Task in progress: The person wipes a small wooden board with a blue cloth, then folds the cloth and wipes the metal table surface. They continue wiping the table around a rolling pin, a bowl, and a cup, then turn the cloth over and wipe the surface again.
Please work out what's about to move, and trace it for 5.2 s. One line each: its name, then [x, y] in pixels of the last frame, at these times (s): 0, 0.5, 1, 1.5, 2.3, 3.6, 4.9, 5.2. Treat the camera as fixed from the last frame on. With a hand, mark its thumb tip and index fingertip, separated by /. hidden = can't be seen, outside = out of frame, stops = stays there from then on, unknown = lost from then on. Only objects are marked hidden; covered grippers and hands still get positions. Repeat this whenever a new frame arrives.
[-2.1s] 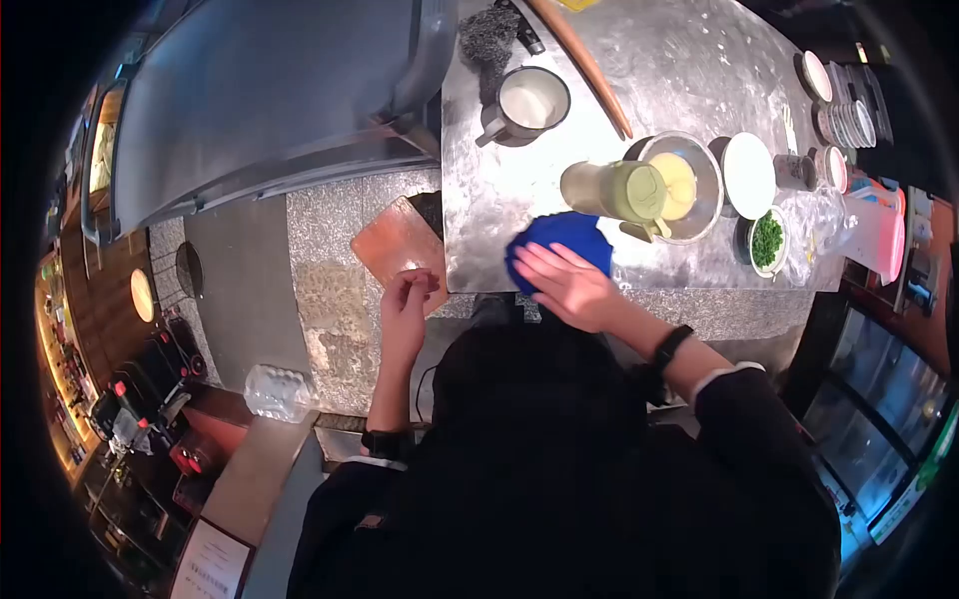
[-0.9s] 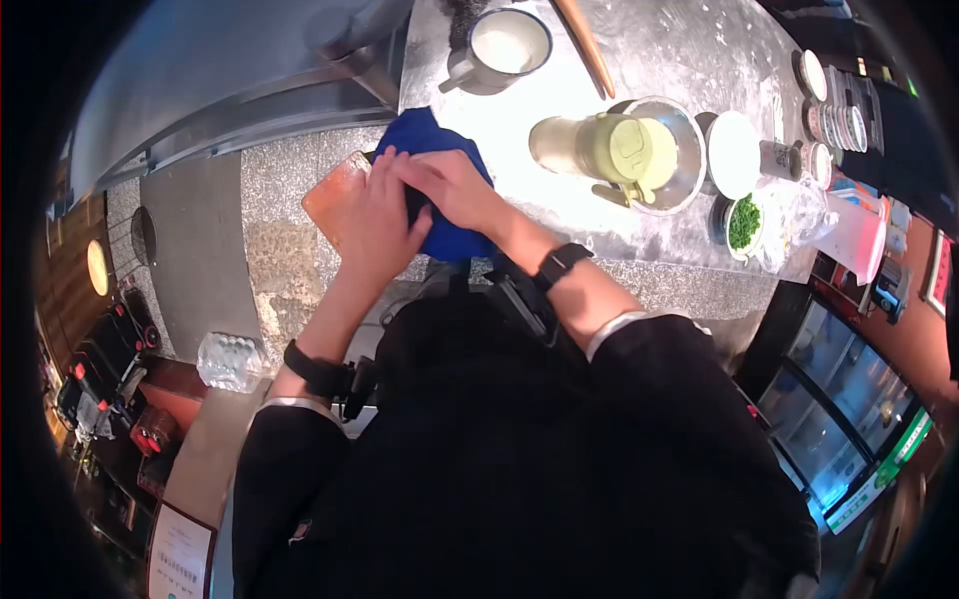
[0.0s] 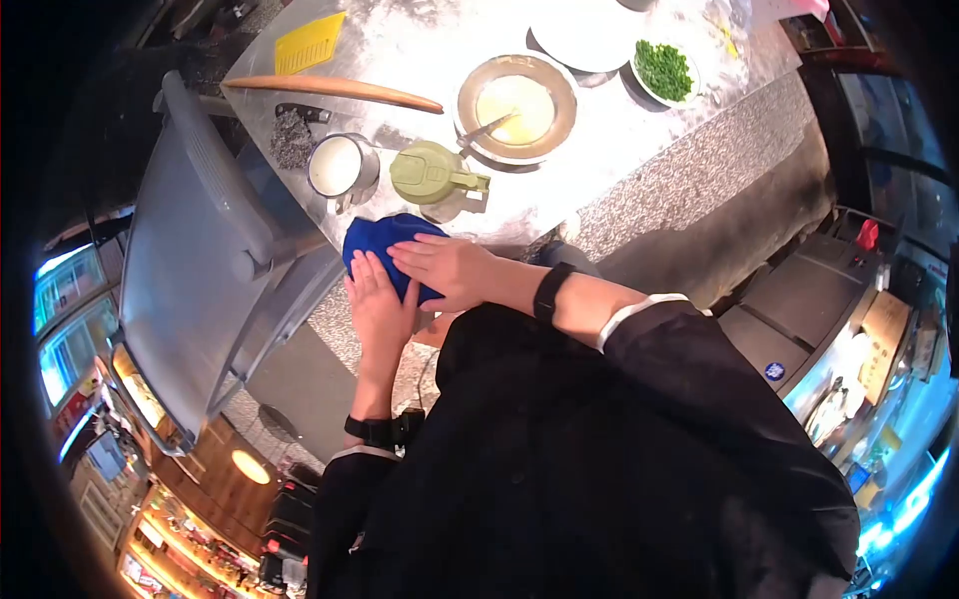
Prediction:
blue cloth: [394, 255] [481, 236] [380, 249] [477, 233] [440, 244] [470, 237] [412, 264] [441, 245]
left hand: [414, 281]/[368, 253] [499, 269]/[460, 230] [405, 280]/[362, 251] [500, 271]/[463, 229] [467, 283]/[423, 242] [496, 280]/[449, 233] [443, 312]/[395, 265] [464, 302]/[424, 245]
right hand: [427, 307]/[398, 258] [518, 288]/[488, 245] [412, 304]/[377, 262] [515, 291]/[478, 247] [475, 297]/[442, 257] [511, 286]/[467, 249] [459, 300]/[420, 282] [488, 277]/[449, 265]

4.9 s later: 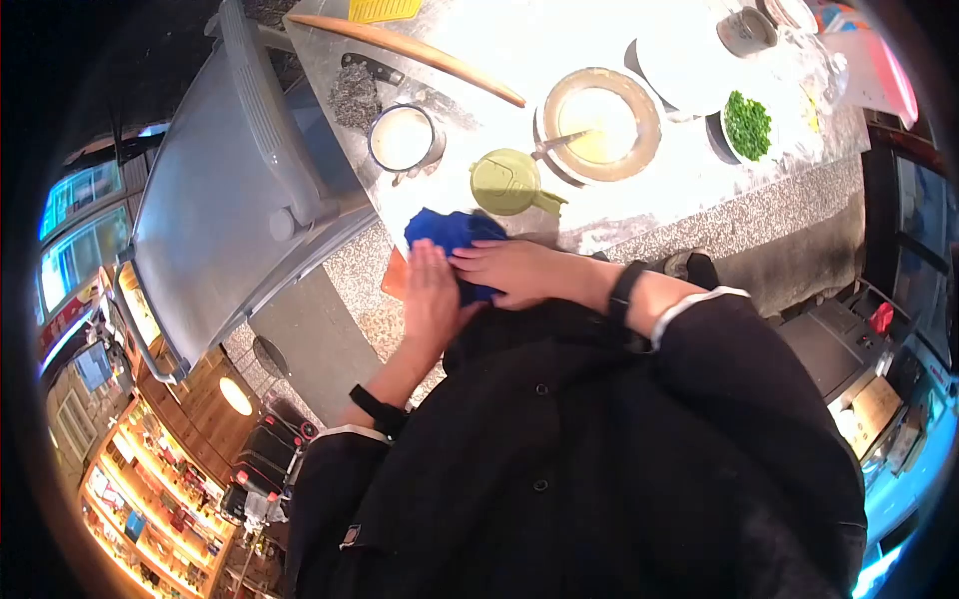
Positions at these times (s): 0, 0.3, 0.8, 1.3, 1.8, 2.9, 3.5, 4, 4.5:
blue cloth: [456, 252] [470, 230] [427, 329] [318, 363] [405, 348] [320, 415] [401, 477] [438, 437] [552, 425]
left hand: [476, 305]/[439, 248] [499, 300]/[473, 236] [490, 307]/[470, 242] [468, 293]/[430, 241] [504, 289]/[520, 265] [489, 257]/[482, 231] [509, 311]/[489, 266] [517, 260]/[459, 229] [531, 302]/[476, 250]
right hand: [496, 298]/[461, 272] [530, 284]/[494, 263] [524, 287]/[489, 260] [479, 275]/[443, 238] [558, 308]/[530, 269] [509, 274]/[467, 231] [521, 272]/[493, 250] [494, 258]/[463, 223] [504, 295]/[483, 247]

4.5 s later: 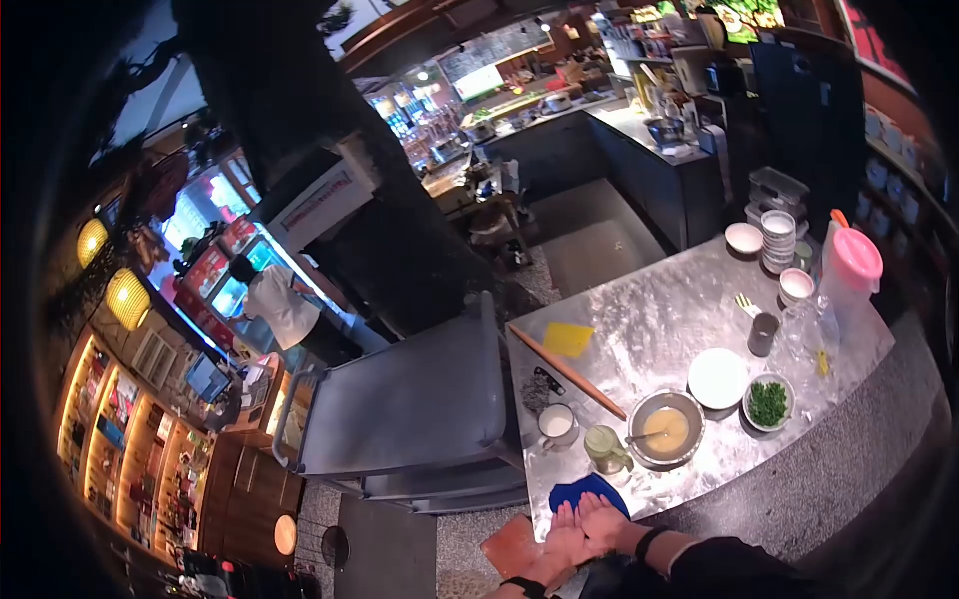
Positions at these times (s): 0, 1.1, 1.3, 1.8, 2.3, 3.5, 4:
blue cloth: [587, 500] [587, 496] [587, 498] [586, 506] [586, 502] [522, 480] [522, 480]
left hand: [602, 544]/[576, 503] [597, 550]/[575, 497] [597, 551]/[579, 499] [594, 556]/[576, 505] [580, 555]/[575, 508] [194, 477]/[213, 453] [543, 505]/[556, 498]
right hand: [585, 535]/[581, 503] [582, 528]/[578, 500] [585, 529]/[579, 500] [582, 540]/[576, 506] [570, 533]/[575, 500] [585, 520]/[587, 500] [583, 510]/[572, 492]

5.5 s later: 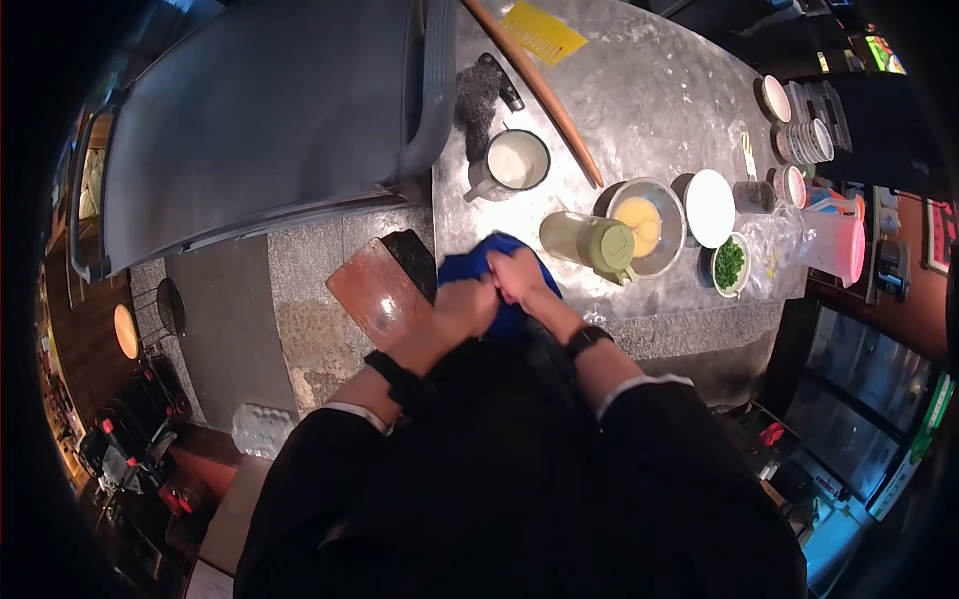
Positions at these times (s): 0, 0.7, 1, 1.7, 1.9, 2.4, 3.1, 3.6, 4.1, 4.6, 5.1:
blue cloth: [496, 279] [471, 266] [489, 296] [507, 312] [490, 300] [511, 312] [529, 293] [529, 269] [526, 277] [532, 283] [520, 278]
left hand: [489, 298]/[483, 288] [493, 296]/[487, 285] [505, 324]/[501, 311] [520, 329]/[520, 323] [515, 315]/[512, 311] [523, 335]/[518, 323] [495, 325]/[511, 275] [501, 333]/[507, 255] [500, 329]/[500, 263] [523, 323]/[508, 265] [513, 316]/[499, 258]
right hand: [492, 256]/[495, 281] [486, 246]/[491, 263] [508, 276]/[512, 294] [528, 287]/[532, 301] [518, 268]/[520, 282] [525, 291]/[529, 307] [521, 327]/[524, 286] [521, 307]/[514, 259] [524, 314]/[510, 266] [526, 316]/[515, 270] [507, 312]/[503, 263]

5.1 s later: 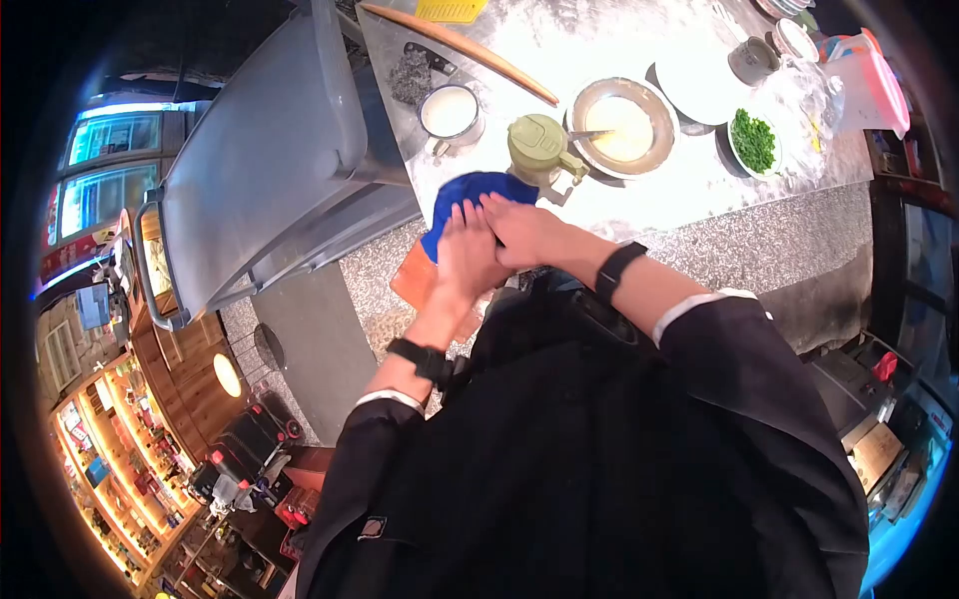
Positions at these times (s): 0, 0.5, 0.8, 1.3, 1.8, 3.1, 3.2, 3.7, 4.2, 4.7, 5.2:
blue cloth: [475, 213] [497, 248] [493, 252] [494, 221] [505, 232] [528, 236] [524, 231] [463, 214] [527, 231] [454, 234] [480, 219]
left hand: [513, 259]/[479, 206] [484, 280]/[483, 247] [494, 291]/[489, 248] [500, 278]/[490, 216] [500, 290]/[496, 230] [522, 300]/[532, 232] [519, 296]/[529, 228] [467, 291]/[461, 219] [531, 306]/[534, 229] [469, 309]/[458, 236] [491, 282]/[482, 212]
right hand: [501, 255]/[489, 210] [518, 275]/[516, 241] [497, 285]/[506, 247] [490, 260]/[494, 216] [496, 274]/[502, 226] [522, 279]/[543, 227] [518, 275]/[538, 223] [457, 269]/[460, 215] [534, 281]/[547, 225] [468, 283]/[465, 231] [496, 251]/[494, 206]

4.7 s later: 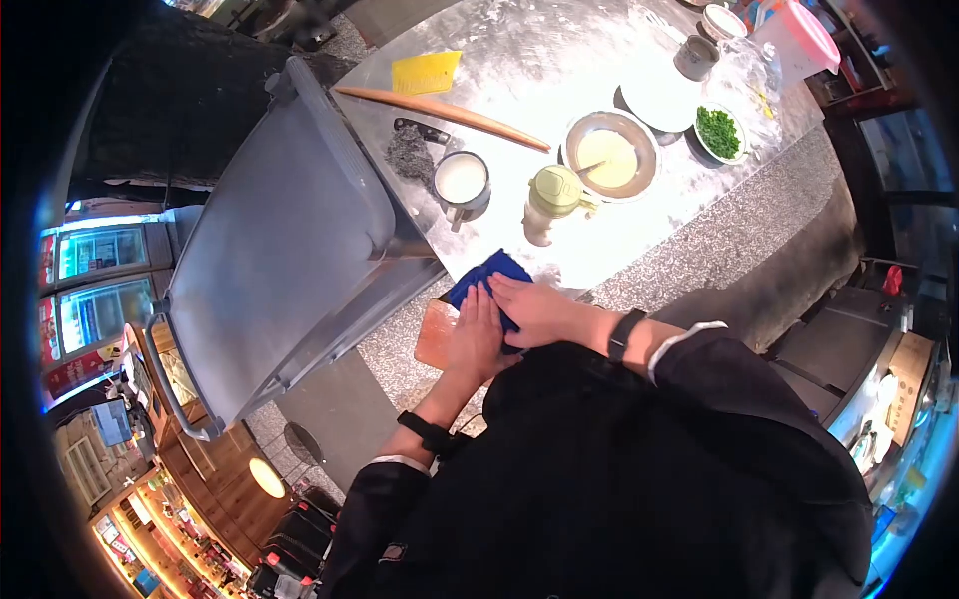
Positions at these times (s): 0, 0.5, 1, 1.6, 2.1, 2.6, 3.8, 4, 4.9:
blue cloth: [489, 291] [508, 272] [512, 287] [512, 291] [513, 299] [517, 306] [521, 294] [508, 264] [512, 300]
left hand: [519, 356]/[492, 292] [532, 326]/[509, 264] [543, 336]/[514, 278] [544, 339]/[519, 285] [545, 352]/[520, 297] [544, 354]/[525, 299] [541, 346]/[521, 291] [534, 317]/[511, 259] [531, 358]/[512, 300]
right hand: [514, 332]/[498, 286] [531, 297]/[517, 256] [534, 310]/[524, 269] [536, 314]/[527, 274] [534, 326]/[528, 283] [531, 333]/[528, 290] [535, 335]/[528, 279] [528, 306]/[521, 251] [535, 344]/[520, 295]

